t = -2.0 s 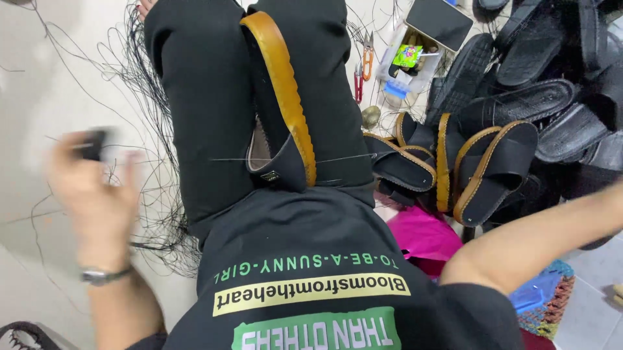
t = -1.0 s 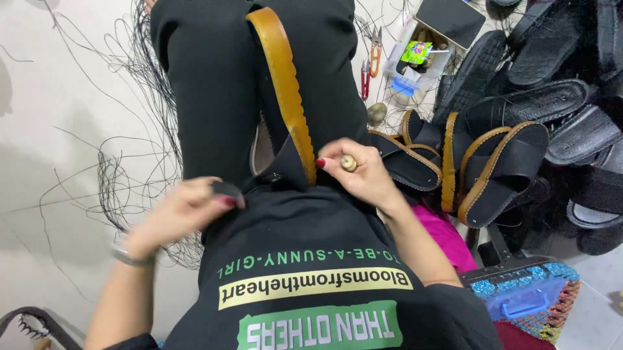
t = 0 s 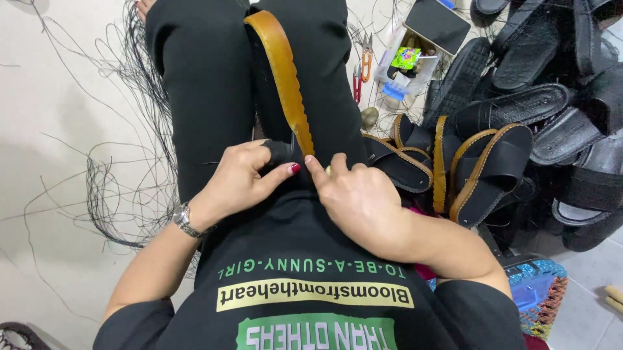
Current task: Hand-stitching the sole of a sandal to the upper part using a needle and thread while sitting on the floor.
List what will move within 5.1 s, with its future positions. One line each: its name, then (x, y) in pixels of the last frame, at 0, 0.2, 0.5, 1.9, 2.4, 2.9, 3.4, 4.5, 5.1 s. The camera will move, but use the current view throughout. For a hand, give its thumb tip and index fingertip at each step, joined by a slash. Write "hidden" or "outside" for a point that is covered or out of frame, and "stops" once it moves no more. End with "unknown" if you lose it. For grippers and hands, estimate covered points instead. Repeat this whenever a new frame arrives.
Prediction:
wooden-handled stitching awl: (329, 171) (327, 171) (323, 164) (378, 183) (356, 172) outside (425, 127) (417, 104) (396, 120)
black stitching thread: (242, 164) (241, 161) (239, 156) (333, 173) (325, 161) (342, 156) (337, 176) (317, 163) (333, 141)
left hand: (290, 169)/(277, 172) (265, 177)/(252, 173) (229, 159)/(206, 171) (242, 135)/(248, 121) (227, 135)/(233, 127) (82, 108)/(78, 114) (238, 167)/(222, 173) (72, 148)/(49, 128) (254, 163)/(244, 138)
right hand: (327, 178)/(309, 157) (329, 180)/(313, 156) (320, 176)/(312, 164) (382, 199)/(370, 179) (360, 166)/(348, 162) outside (409, 123)/(411, 104) (406, 118)/(404, 105) (396, 126)/(390, 107)

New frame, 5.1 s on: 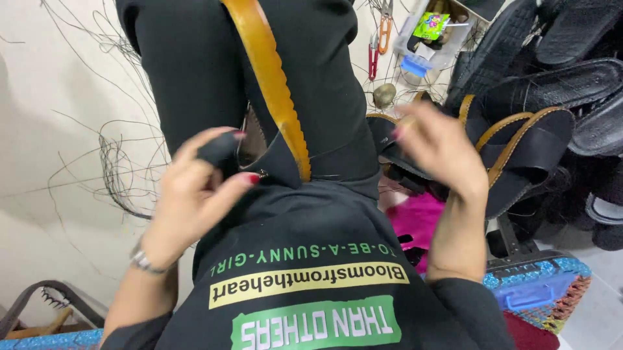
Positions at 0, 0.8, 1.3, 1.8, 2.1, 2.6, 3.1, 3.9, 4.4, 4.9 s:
black slide sandal with tan sole: (273, 97) (274, 94) (272, 94) (291, 97) (337, 115) (278, 92) (268, 100) (275, 91) stops
wooden-handled stitching awl: (404, 124) (342, 163) (336, 168) hidden hidden hidden hidden (341, 182) (333, 166) (341, 159)
black stitching thread: (331, 151) hidden hidden hidden (285, 190) (251, 181) (273, 174) (306, 164) (314, 162) (324, 155)
left hand: (243, 177)/(233, 149) (277, 173)/(234, 187) (288, 179)/(257, 192) (298, 188)/(289, 183) (260, 209)/(249, 202) (236, 210)/(241, 200) (236, 165)/(231, 168) (225, 145)/(225, 145) (226, 146)/(223, 154) (189, 157)/(167, 164)
right hand: (403, 131)/(398, 109) (341, 170)/(306, 151) (337, 178)/(308, 156) (309, 150)/(330, 72) (350, 135)/(421, 74) (291, 102)/(310, 21) (285, 178)/(288, 168) (313, 182)/(312, 176) (337, 148)/(328, 139) (516, 103)/(525, 92)

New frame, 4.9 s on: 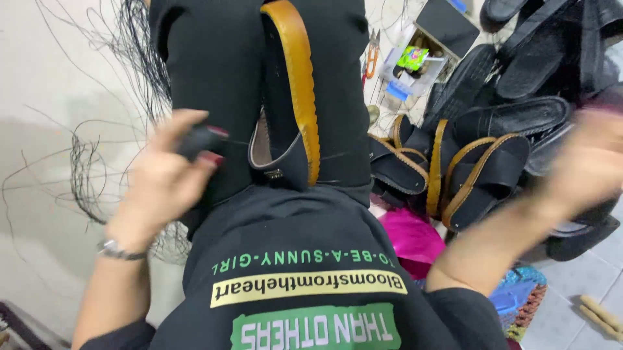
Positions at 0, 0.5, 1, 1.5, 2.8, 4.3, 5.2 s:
black slide sandal with tan sole: (292, 97) (292, 97) (292, 97) (292, 95) (282, 105) (290, 105) (290, 105)
wooden-handled stitching awl: (348, 162) (355, 156) (345, 157) (349, 160) (308, 176) (546, 153) (340, 170)
black stitching thread: (336, 156) (290, 165) (250, 173) hidden hidden (326, 163) hidden
left hand: (200, 156)/(178, 162) (268, 193)/(256, 187) (192, 184)/(179, 197) (284, 179)/(249, 177) (249, 186)/(249, 200) (92, 119)/(86, 117) (247, 160)/(232, 151)
right hand: (503, 114)/(511, 103) (327, 153)/(328, 157) (324, 161)/(321, 143) (348, 169)/(318, 154) (307, 186)/(304, 171) (555, 148)/(588, 132) (320, 167)/(326, 161)

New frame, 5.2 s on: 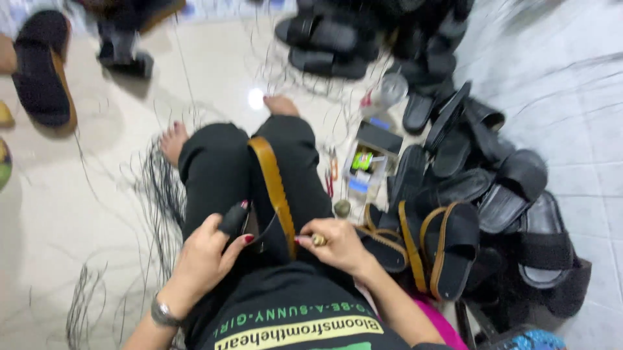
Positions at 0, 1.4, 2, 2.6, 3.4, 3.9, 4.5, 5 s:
black slide sandal with tan sole: (273, 199) (273, 199) (273, 199) (282, 192) stops
wooden-handled stitching awl: (317, 239) (310, 223) (320, 226) (323, 223) (324, 221) stops
left hand: (244, 241)/(232, 236) (228, 244)/(237, 252) (191, 235)/(178, 222) (284, 229)/(276, 206) (287, 225)/(273, 218) (285, 223)/(275, 208) (286, 221)/(268, 224) (285, 221)/(271, 215)
right hand: (302, 238)/(305, 234) (294, 225)/(299, 217) (305, 230)/(307, 223) (307, 226)/(308, 224) (307, 225)/(308, 224) stops

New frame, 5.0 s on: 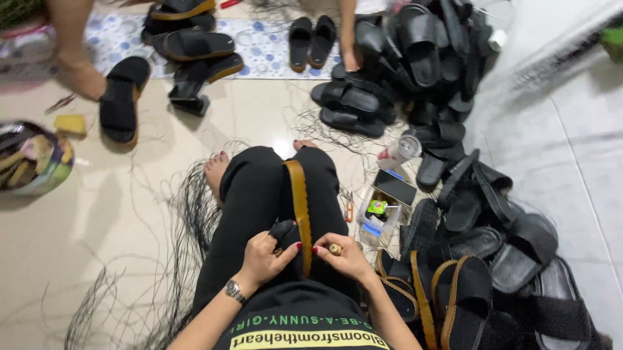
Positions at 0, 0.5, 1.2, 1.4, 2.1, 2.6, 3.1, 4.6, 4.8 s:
black slide sandal with tan sole: (297, 216) (295, 218) (302, 218) (302, 218) (288, 205) (291, 205) (290, 206) (277, 203) (276, 201)
wooden-handled stitching awl: (334, 249) (338, 250) (343, 249) (341, 251) (332, 242) (334, 242) (333, 242) (315, 241) (306, 242)
left hand: (297, 244)/(285, 238) (295, 246)/(282, 239) (291, 236)/(287, 235) (292, 240)/(290, 236) (281, 258)/(258, 258) (282, 259)/(255, 265) (279, 258)/(262, 262) (278, 263)/(276, 279) (278, 260)/(276, 274)
right hand: (318, 249)/(317, 248) (318, 251)/(319, 254) (325, 248)/(327, 253) (324, 250)/(326, 255) (330, 249)/(311, 238) (332, 249)/(311, 238) (332, 248)/(311, 238) (317, 248)/(300, 248) (309, 249)/(297, 244)

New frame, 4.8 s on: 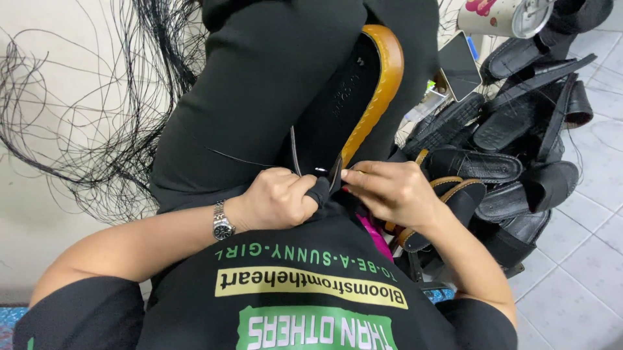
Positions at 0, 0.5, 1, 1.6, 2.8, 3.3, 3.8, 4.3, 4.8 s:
black slide sandal with tan sole: (349, 109) (388, 141) (355, 118) (352, 128) (364, 124) stops
wooden-handled stitching awl: (356, 176) (370, 188) (385, 200) (359, 191) (411, 220) (383, 182) (372, 190) (372, 203) hidden
black stitching thread: (243, 160) (208, 161) hidden hidden hidden hidden hidden (362, 178) (349, 170)
left hand: (312, 188)/(301, 199) (282, 192)/(274, 190) (296, 197)/(314, 184) (303, 179)/(296, 173) (299, 157)/(309, 148) (287, 127)/(293, 110) (283, 140)/(284, 126) (274, 135)/(275, 124) (69, 51)/(48, 21)
right hand: (356, 185)/(344, 174) (405, 153)/(490, 111) (355, 126)/(419, 53) (352, 199)/(344, 181) (407, 238)/(406, 201) (352, 189)/(353, 190) (377, 189)/(374, 166) (373, 189)/(375, 191) unknown

